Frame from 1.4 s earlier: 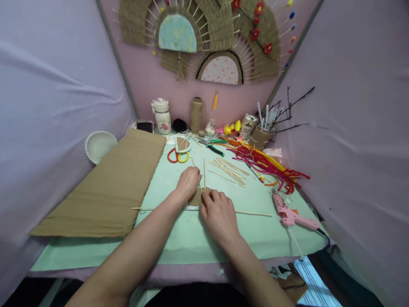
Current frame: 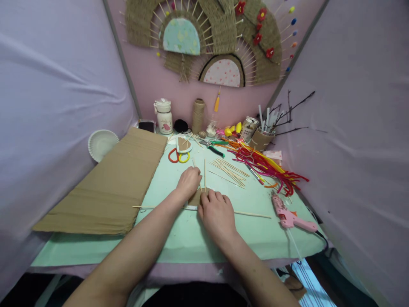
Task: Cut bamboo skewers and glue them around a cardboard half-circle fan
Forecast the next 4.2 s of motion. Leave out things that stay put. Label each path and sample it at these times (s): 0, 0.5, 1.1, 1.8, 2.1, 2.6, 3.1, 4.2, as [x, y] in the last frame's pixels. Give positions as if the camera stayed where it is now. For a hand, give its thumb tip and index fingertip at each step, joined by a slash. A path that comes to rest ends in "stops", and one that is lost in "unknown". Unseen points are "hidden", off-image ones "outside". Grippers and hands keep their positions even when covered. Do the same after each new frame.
left hand: [199, 175]/[199, 175] [198, 174]/[199, 174] [198, 175]/[199, 174] [198, 175]/[199, 172] [198, 175]/[199, 172] [198, 175]/[199, 172] [198, 175]/[199, 172] [220, 174]/[226, 173]
right hand: [202, 202]/[203, 197] [203, 203]/[203, 198] [203, 203]/[203, 197] [204, 203]/[203, 197] [203, 203]/[203, 197] [204, 203]/[203, 197] [204, 203]/[203, 197] [230, 201]/[224, 199]

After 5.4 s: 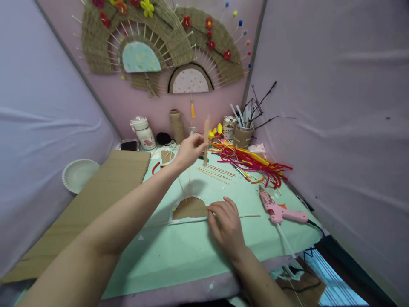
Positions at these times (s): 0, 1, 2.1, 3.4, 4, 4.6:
bunch of cut bamboo skewers: [206, 142] [179, 203] [146, 183] [144, 177] [147, 179] [148, 179]
left hand: [207, 144]/[207, 144] [180, 185]/[180, 184] [150, 175]/[145, 176] [153, 181]/[153, 180] [155, 182]/[154, 184] [156, 182]/[156, 184]
right hand: [213, 211]/[207, 211] [179, 202]/[183, 214] [188, 195]/[188, 202] [218, 176]/[218, 179] [226, 183]/[224, 185] [226, 182]/[225, 184]

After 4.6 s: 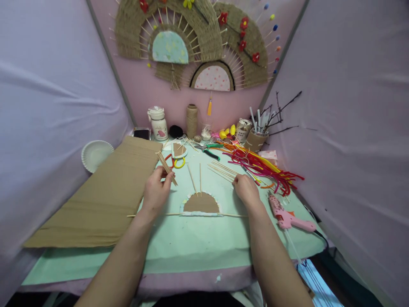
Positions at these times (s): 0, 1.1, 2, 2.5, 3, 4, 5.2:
bunch of cut bamboo skewers: [167, 168] [191, 180] [173, 165] [174, 165] [156, 172] [169, 160] [169, 173]
left hand: [173, 172]/[171, 174] [182, 183]/[190, 182] [171, 173]/[174, 174] [172, 173]/[173, 176] [161, 167]/[161, 168] [169, 167]/[175, 170] [153, 179]/[152, 174]
right hand: [236, 182]/[234, 184] [211, 182]/[208, 184] [233, 177]/[229, 174] [233, 178]/[231, 177] [231, 177]/[232, 175] [166, 164]/[165, 167] [207, 181]/[205, 182]

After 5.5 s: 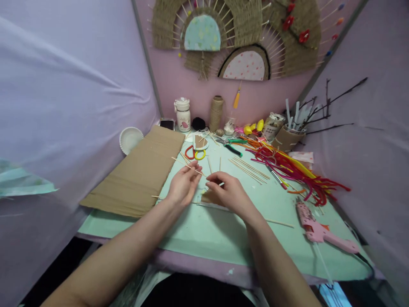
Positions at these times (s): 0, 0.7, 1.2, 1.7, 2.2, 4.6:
pink hot glue gun: [318, 232] [318, 232] [318, 232] [318, 232] [318, 232] [294, 210]
cardboard half-circle fan: [214, 199] [219, 197] [224, 201] [226, 208] stops
short bamboo skewer: [189, 167] [199, 181] [204, 184] [217, 188] [220, 184] [218, 182]
left hand: [193, 168]/[196, 163] [202, 172]/[199, 169] [206, 174]/[197, 164] [220, 178]/[217, 163] stops
right hand: [209, 182]/[208, 183] [222, 209]/[222, 183] [227, 211]/[228, 183] [230, 220]/[235, 194] [242, 218]/[245, 199] [283, 216]/[278, 229]

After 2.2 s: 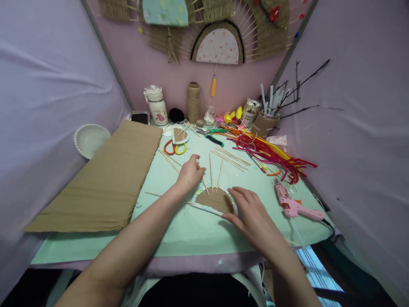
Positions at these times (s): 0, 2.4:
pink hot glue gun: [293, 207] [273, 195]
right hand: [227, 210]/[228, 190] [264, 203]/[260, 215]

